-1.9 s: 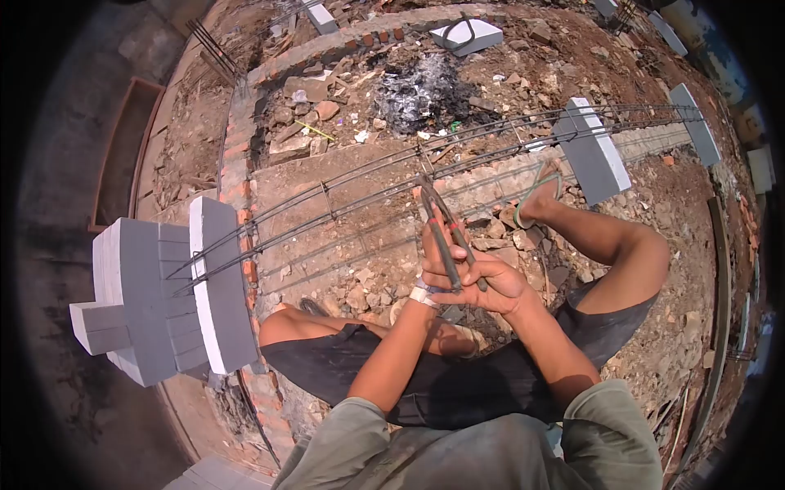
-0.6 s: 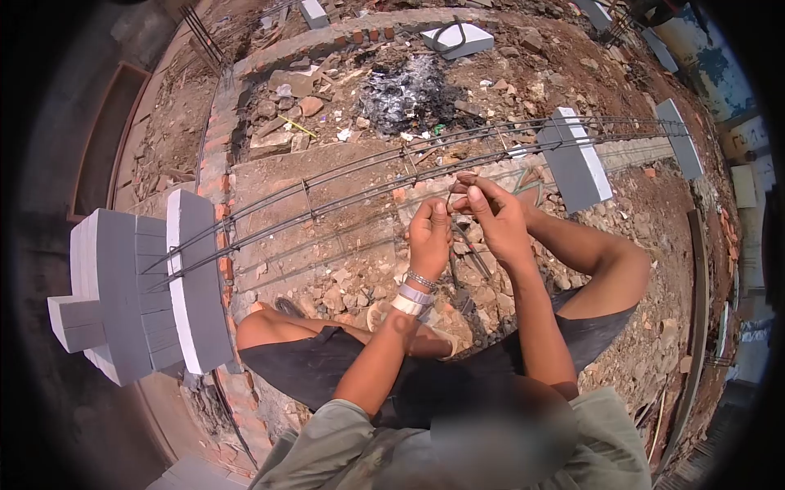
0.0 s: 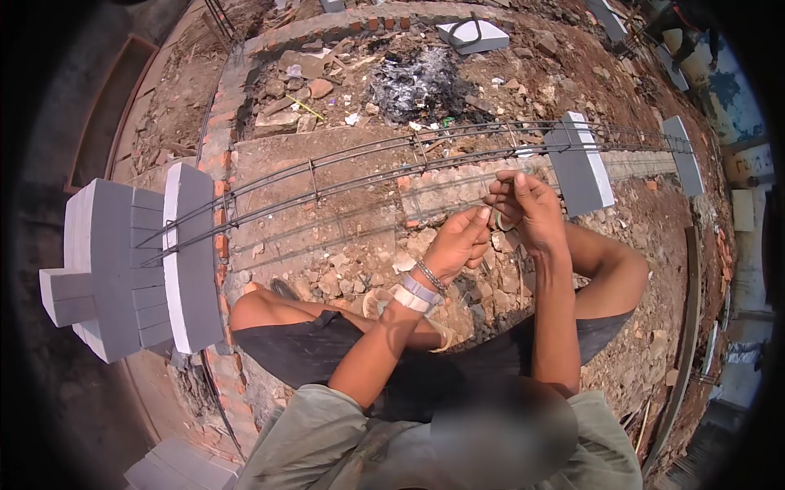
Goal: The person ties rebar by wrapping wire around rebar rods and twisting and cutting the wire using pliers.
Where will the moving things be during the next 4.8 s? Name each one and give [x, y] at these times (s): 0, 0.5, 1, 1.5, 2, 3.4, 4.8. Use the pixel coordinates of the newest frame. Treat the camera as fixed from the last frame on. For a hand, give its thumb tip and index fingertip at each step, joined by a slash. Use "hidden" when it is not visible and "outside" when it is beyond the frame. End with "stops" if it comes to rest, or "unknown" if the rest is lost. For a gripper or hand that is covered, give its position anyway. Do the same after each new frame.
short piece of tie wire: [493, 206] [498, 209] [459, 180] [399, 183] [382, 206] [310, 193] [320, 203]
left hand: [483, 208]/[489, 226] [495, 218]/[501, 230] [454, 198]/[458, 202] [316, 171]/[297, 178] [319, 187]/[304, 191] [295, 193]/[292, 189] [296, 200]/[289, 179]
right hand: [519, 174]/[498, 178] [524, 180]/[509, 187] [463, 227]/[452, 222] [401, 205]/[390, 200] [388, 220]/[377, 218] [318, 194]/[317, 193] [319, 196]/[319, 192]

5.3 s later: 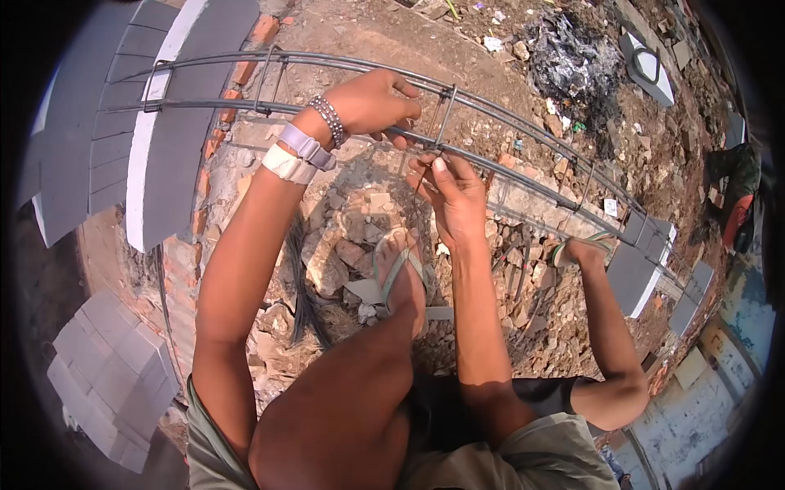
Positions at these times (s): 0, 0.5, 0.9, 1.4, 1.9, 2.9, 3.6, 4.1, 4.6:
short piece of tie wire: [424, 159] [428, 155] [430, 158] [438, 143] stops
left hand: [417, 119]/[412, 97] [427, 135]/[418, 120] [425, 132]/[413, 132] [430, 120]/[429, 105] [430, 134]/[421, 137] [428, 123]/[427, 123] [431, 131]/[428, 119] stops
right hand: [441, 158]/[432, 151] [437, 157]/[428, 151] [440, 160]/[431, 155] [443, 151]/[440, 132] [435, 150]/[426, 146] [439, 152]/[437, 140] [435, 158]/[437, 143] [430, 157]/[419, 160] [436, 163]/[430, 162]

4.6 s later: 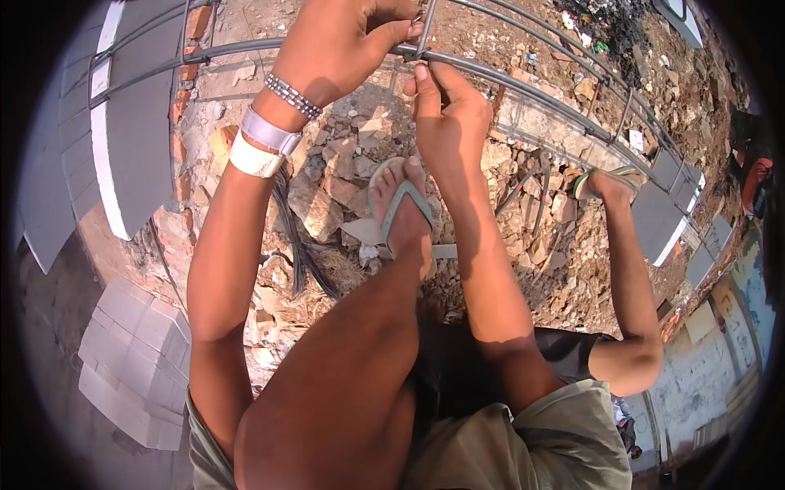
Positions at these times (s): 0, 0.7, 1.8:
left hand: [406, 29]/[408, 15] [387, 88]/[426, 58] [418, 56]/[401, 32]
right hand: [422, 76]/[415, 76] [429, 91]/[424, 81] [441, 90]/[426, 74]

